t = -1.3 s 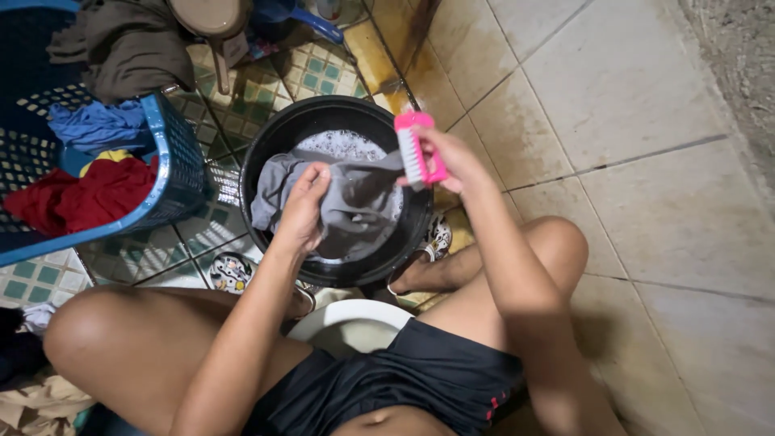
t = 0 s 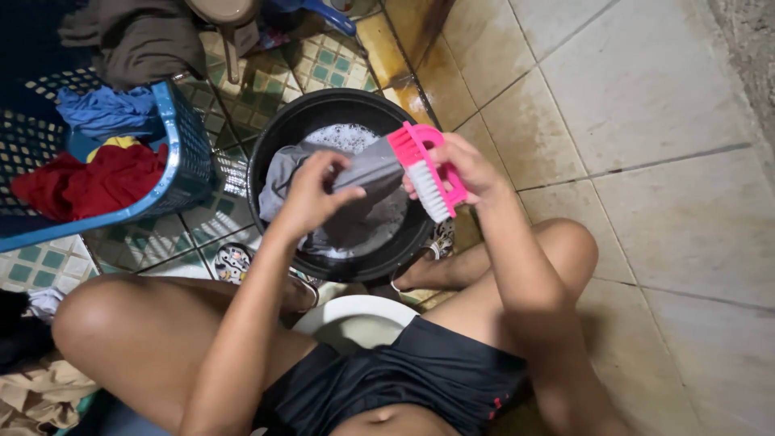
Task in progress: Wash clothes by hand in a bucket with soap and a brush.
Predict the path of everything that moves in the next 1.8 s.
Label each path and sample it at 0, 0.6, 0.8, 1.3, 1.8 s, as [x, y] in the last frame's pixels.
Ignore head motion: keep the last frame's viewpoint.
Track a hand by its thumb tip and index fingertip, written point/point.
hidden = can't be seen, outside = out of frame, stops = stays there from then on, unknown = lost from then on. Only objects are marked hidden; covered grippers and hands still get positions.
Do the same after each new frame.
pink scrub brush: [429, 171] [558, 190] [587, 174] [573, 167] [534, 139]
wet gray garment: [345, 194] [373, 180] [391, 179] [401, 185] [353, 182]
left hand: [359, 186]/[344, 170] [345, 201]/[359, 169] [313, 170]/[326, 150] [331, 187]/[335, 175] [265, 173]/[271, 181]
right hand: [431, 154]/[405, 158] [599, 187]/[533, 175] [649, 160]/[573, 151] [613, 149]/[560, 149] [548, 120]/[520, 118]

